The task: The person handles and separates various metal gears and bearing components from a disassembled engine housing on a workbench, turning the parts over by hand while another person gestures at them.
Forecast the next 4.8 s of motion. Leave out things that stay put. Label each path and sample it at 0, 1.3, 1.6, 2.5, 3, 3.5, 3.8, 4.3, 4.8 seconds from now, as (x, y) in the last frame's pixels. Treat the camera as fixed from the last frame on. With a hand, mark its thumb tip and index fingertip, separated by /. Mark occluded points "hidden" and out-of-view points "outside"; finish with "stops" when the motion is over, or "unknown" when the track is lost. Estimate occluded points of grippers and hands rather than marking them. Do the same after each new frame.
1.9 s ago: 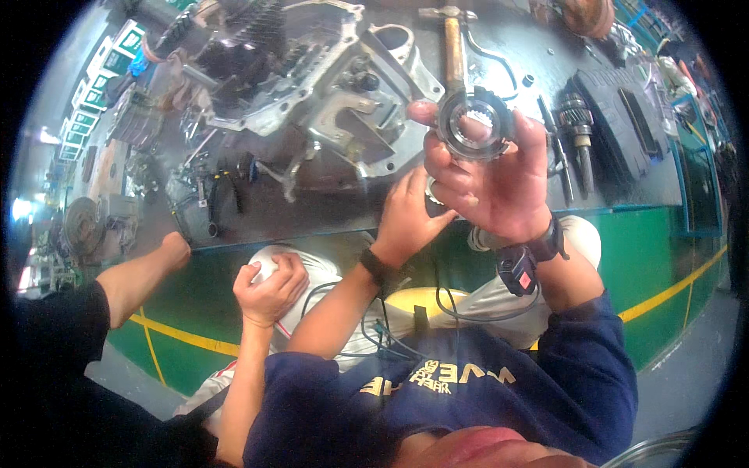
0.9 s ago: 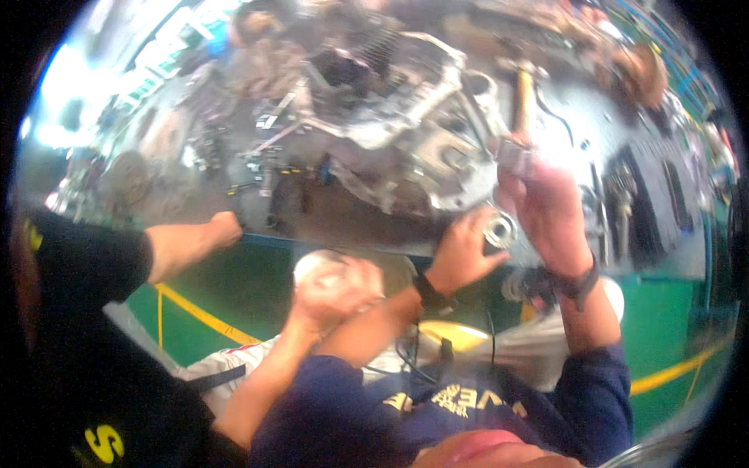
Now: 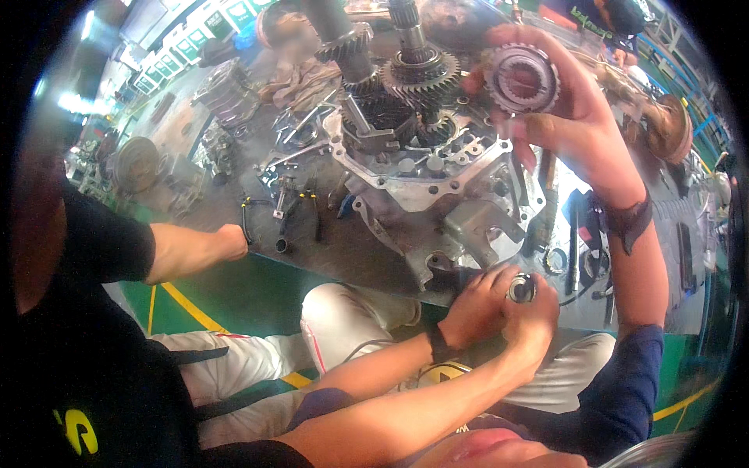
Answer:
splined steel hub: (522, 80) outside (413, 19) (407, 46) (410, 48) (407, 37) (405, 30) (402, 19) (410, 43)
helical gear with collar: (522, 288) (525, 286) (526, 287) (435, 305) stops
left hand: (508, 305)/(514, 266) (525, 312)/(521, 267) (516, 306)/(521, 263) (518, 316)/(523, 305) (455, 338)/(460, 316) (417, 339)/(420, 309) (504, 311)/(506, 280) (517, 304)/(519, 276) (519, 304)/(521, 275)
right hand: (519, 124)/(490, 32) outside (386, 27)/(404, 18) (410, 62)/(407, 46) (408, 67)/(408, 48) outside (445, 4)/outside (429, 41)/(412, 12) (431, 68)/(406, 42)

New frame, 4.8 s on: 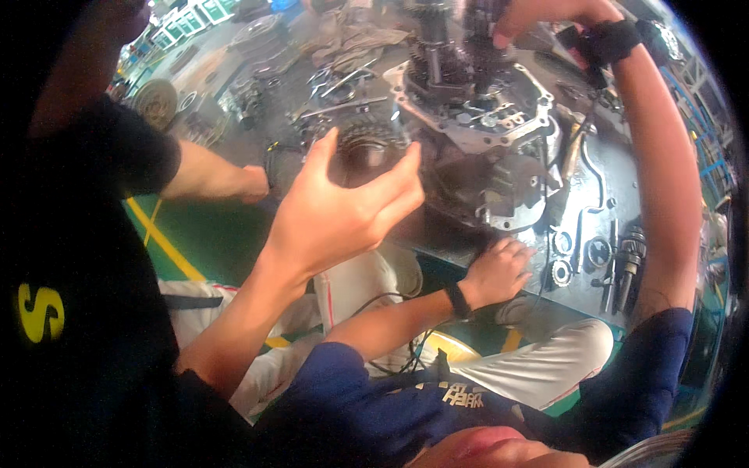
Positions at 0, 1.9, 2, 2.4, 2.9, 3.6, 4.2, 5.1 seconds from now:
splined steel hub: (482, 23) hidden hidden (634, 178) (603, 201) (592, 199) stops

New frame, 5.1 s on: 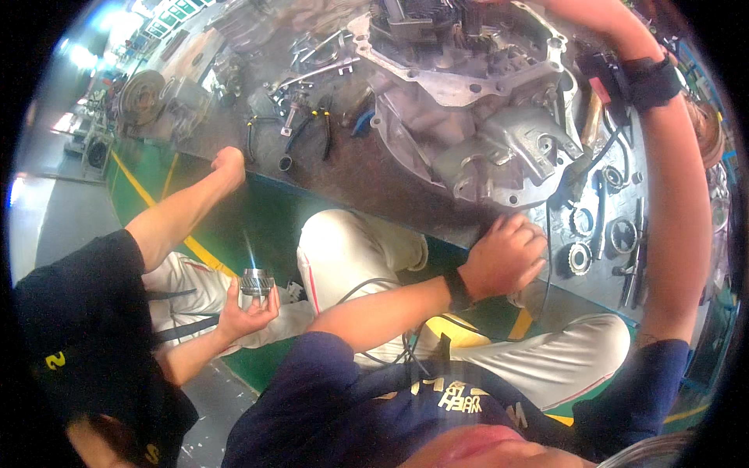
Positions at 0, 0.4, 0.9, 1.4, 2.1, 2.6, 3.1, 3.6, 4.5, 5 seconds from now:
left hand: (538, 265)/(539, 246) (537, 265)/(538, 245) (537, 265)/(535, 248) (539, 267)/(538, 249) (537, 267)/(536, 249) (537, 257)/(541, 243) (528, 254)/(537, 240) (528, 257)/(537, 243) (539, 268)/(544, 251) (540, 266)/(544, 249)
right hand: outside outside outside outside (503, 1)/outside (594, 260)/(613, 237) (560, 270)/(578, 257) (555, 268)/(575, 251) (563, 274)/(581, 256) (564, 273)/(583, 248)

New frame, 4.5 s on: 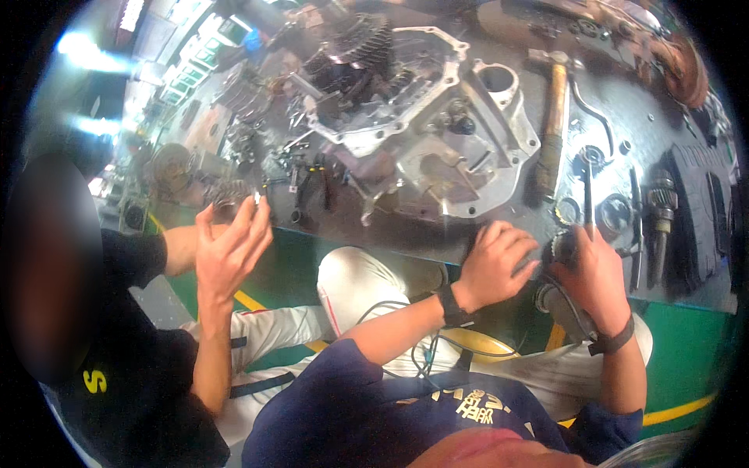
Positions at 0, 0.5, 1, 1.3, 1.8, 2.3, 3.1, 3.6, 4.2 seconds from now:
grooved synchronizer sleeve ring: (614, 214) (614, 214) (614, 214) (614, 214) (614, 214) (617, 213) (608, 197) (604, 213) (615, 236)
shift fork with rod: (635, 234) (635, 234) (635, 234) (635, 234) (635, 234) (636, 217) (654, 200) (668, 229) (661, 238)
left hand: (534, 264)/(535, 246) (536, 262)/(536, 244) (537, 263)/(537, 244) (530, 258)/(530, 243) (526, 258)/(529, 242) (604, 240)/(611, 192) (601, 241)/(624, 155) (603, 237)/(609, 184) (612, 259)/(614, 205)
right hand: (563, 265)/(577, 242) (566, 264)/(579, 234) (567, 265)/(577, 231) (564, 258)/(577, 243) (560, 258)/(572, 243) (637, 229)/(645, 230) (646, 223)/(660, 210) (651, 254)/(675, 230) (650, 259)/(669, 234)

